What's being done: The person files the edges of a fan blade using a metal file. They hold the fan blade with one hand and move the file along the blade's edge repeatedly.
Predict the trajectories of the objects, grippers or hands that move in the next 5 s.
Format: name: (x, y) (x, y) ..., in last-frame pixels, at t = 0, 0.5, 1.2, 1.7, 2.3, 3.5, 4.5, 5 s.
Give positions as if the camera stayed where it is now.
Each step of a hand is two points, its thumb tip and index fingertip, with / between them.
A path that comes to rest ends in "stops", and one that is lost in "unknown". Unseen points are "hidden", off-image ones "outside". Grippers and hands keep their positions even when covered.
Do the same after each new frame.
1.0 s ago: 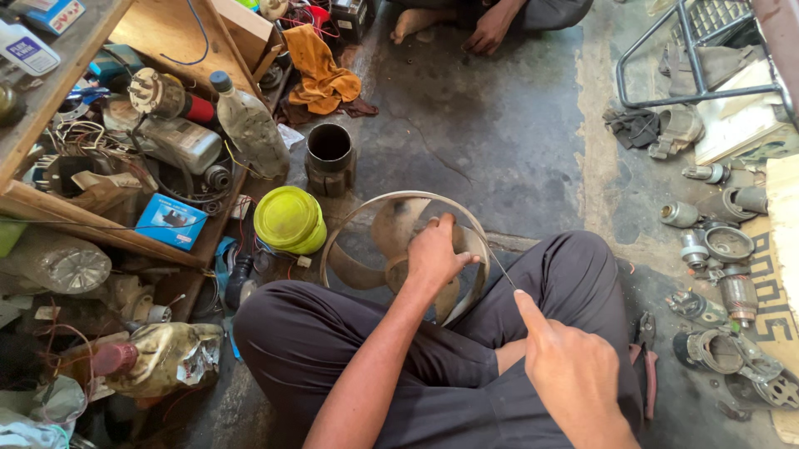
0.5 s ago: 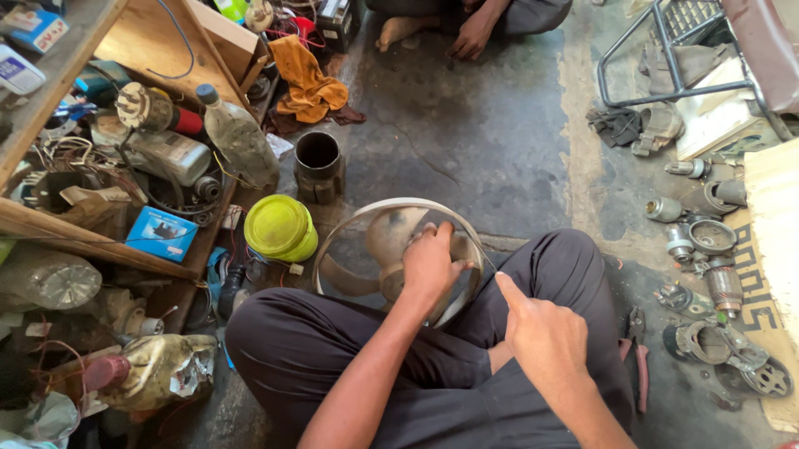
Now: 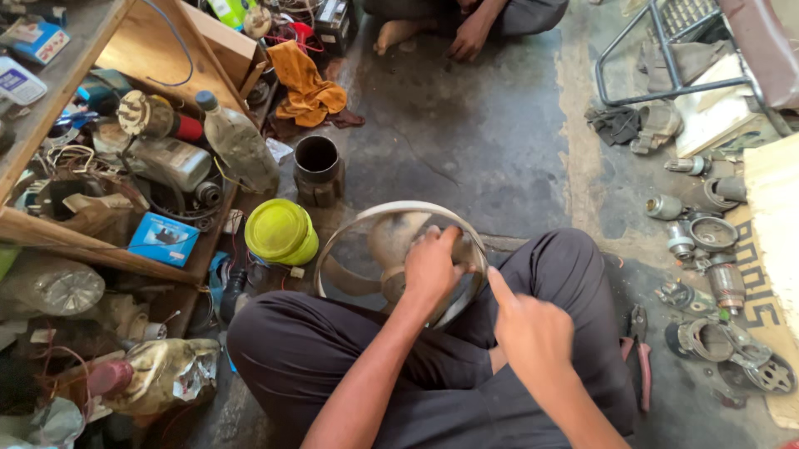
round fan blade with white rim: (399, 267) (402, 268) (402, 267) (401, 262) (407, 264) (414, 266) (416, 262) (411, 265)
thin metal file: (477, 252) (476, 246) (481, 242) (488, 257) (486, 260) (495, 249) (497, 244) (493, 242)
left hand: (472, 267)/(457, 232) (473, 271)/(461, 238) (473, 257)/(455, 229) (466, 246)/(452, 221) (475, 249)/(467, 223) (489, 264)/(483, 238) (489, 261)/(482, 238) (481, 257)/(476, 231)
right hand: (507, 305)/(492, 273) (504, 303)/(490, 268) (510, 324)/(495, 282) (517, 324)/(500, 282) (518, 331)/(500, 287) (520, 301)/(505, 266) (523, 300)/(508, 263) (520, 307)/(505, 267)

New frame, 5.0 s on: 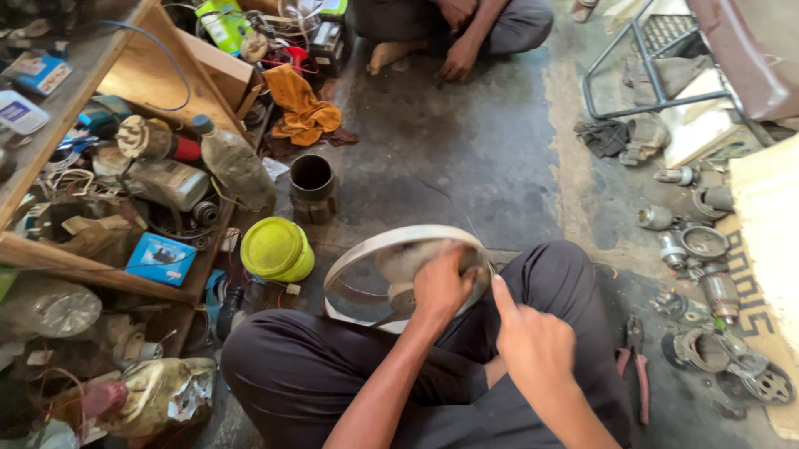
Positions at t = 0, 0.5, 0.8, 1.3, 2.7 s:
thin metal file: (486, 256) (486, 264) (483, 278) (480, 242) (490, 283)
right hand: (514, 320)/(498, 280) (510, 329)/(495, 286) (506, 357)/(492, 306) (506, 314)/(491, 274) (501, 349)/(491, 301)

